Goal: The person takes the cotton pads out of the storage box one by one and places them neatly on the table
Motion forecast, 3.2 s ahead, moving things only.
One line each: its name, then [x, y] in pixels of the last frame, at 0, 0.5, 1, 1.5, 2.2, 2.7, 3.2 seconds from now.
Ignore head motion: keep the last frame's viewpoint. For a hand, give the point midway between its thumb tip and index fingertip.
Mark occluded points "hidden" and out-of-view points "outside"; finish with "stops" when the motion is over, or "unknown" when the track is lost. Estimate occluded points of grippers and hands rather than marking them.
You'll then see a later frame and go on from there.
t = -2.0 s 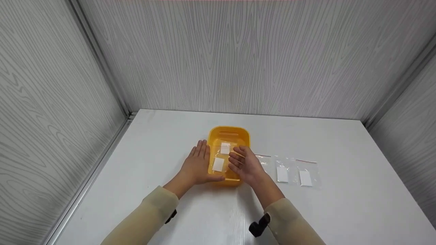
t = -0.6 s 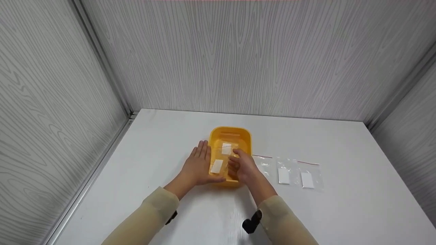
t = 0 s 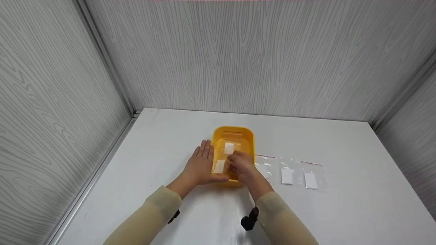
cotton pad in clear zip bag: [223, 163] [223, 159] [228, 151] [233, 151] [241, 153] [251, 155] [266, 155]
right hand: [226, 152] [224, 150] [228, 144] [233, 145] [242, 146] [254, 148] [268, 149]

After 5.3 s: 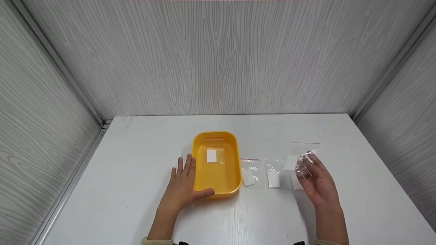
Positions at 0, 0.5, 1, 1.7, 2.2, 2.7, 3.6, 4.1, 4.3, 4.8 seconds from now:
cotton pad in clear zip bag: [301, 159] [312, 161] [322, 165] [326, 174] [327, 175] [329, 175] [326, 176] [325, 176] stops
right hand: [304, 153] [316, 156] [325, 159] [333, 166] [335, 168] [334, 170] [335, 168] [337, 168] stops

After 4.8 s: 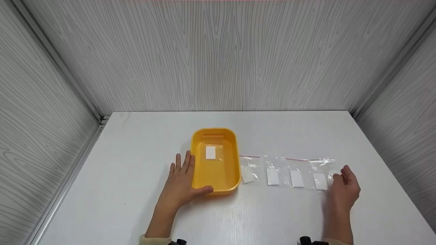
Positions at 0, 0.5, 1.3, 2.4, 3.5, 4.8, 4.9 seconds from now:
right hand: [340, 167] [337, 162] [251, 153] [218, 145] [216, 150] [210, 152] [209, 151]

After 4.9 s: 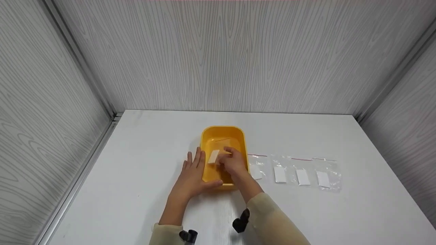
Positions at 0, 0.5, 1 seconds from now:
cotton pad in clear zip bag: [221, 152] [224, 144] [241, 146]
right hand: [219, 148] [224, 142] [241, 143]

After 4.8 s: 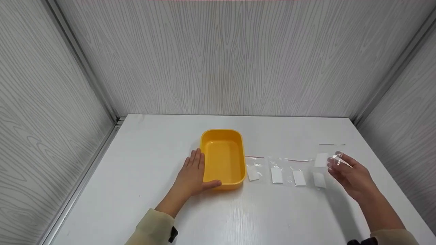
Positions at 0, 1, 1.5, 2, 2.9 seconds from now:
cotton pad in clear zip bag: [330, 157] [344, 162] [349, 165] [353, 169] [355, 177]
right hand: [331, 155] [345, 160] [350, 163] [354, 167] [357, 173]

